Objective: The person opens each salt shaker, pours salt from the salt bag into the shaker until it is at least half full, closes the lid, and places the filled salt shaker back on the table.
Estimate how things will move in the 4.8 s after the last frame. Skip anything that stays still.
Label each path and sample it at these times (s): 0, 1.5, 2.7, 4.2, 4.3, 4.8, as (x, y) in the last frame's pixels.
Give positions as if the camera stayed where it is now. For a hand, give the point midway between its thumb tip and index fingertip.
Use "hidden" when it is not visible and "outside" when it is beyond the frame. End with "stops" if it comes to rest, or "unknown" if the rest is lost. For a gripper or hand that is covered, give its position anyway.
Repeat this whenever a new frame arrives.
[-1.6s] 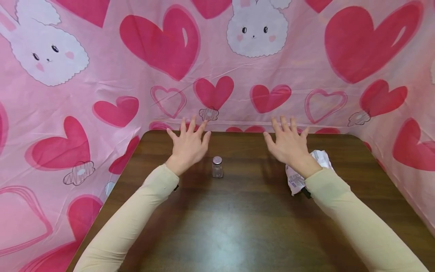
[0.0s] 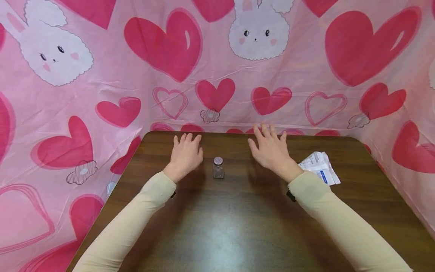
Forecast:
left hand: (201, 143) (217, 166) (218, 169) stops
right hand: (252, 133) (228, 150) (214, 164) stops

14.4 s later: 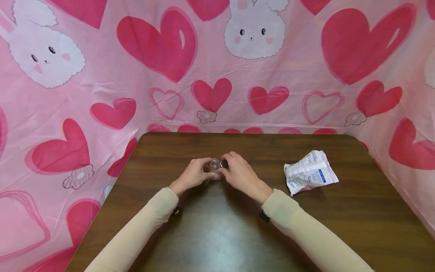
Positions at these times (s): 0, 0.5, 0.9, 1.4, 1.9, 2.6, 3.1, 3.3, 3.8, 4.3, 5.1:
round metal shaker lid: (224, 163) (228, 165) (232, 167) (235, 170) (239, 172) (243, 175) (247, 178) (250, 180) (258, 184) (266, 189) (279, 201)
right hand: (220, 167) (224, 167) (227, 169) (230, 173) (234, 175) (238, 178) (243, 181) (246, 183) (253, 187) (262, 192) (275, 203)

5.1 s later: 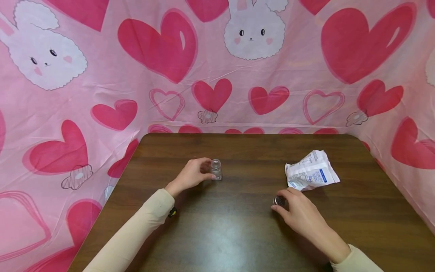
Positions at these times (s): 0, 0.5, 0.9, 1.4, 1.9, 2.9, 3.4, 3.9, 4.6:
round metal shaker lid: (280, 201) (288, 209) (292, 213) (298, 218) (304, 223) (309, 227) stops
left hand: (214, 171) (213, 172) (213, 172) (212, 173) (212, 174) (211, 173) (209, 174) (208, 174) (204, 187)
right hand: (276, 203) (284, 212) (288, 217) (294, 222) (300, 227) (304, 232) stops

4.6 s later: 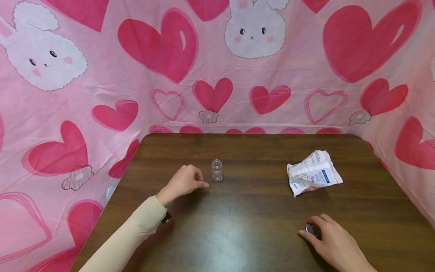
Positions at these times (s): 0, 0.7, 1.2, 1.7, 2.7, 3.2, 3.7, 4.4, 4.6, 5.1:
white and blue salt bag: (313, 172) (313, 172) (313, 172) (313, 172) (313, 169) (312, 169) (308, 173) (307, 176) (307, 175) (302, 177)
left hand: (205, 188) (229, 199) (242, 201) (263, 196) (269, 196) (272, 196) (286, 185) (319, 167) (321, 167) (311, 166)
right hand: (305, 231) (310, 222) (315, 212) (305, 208) (301, 199) (302, 200) (298, 205) stops

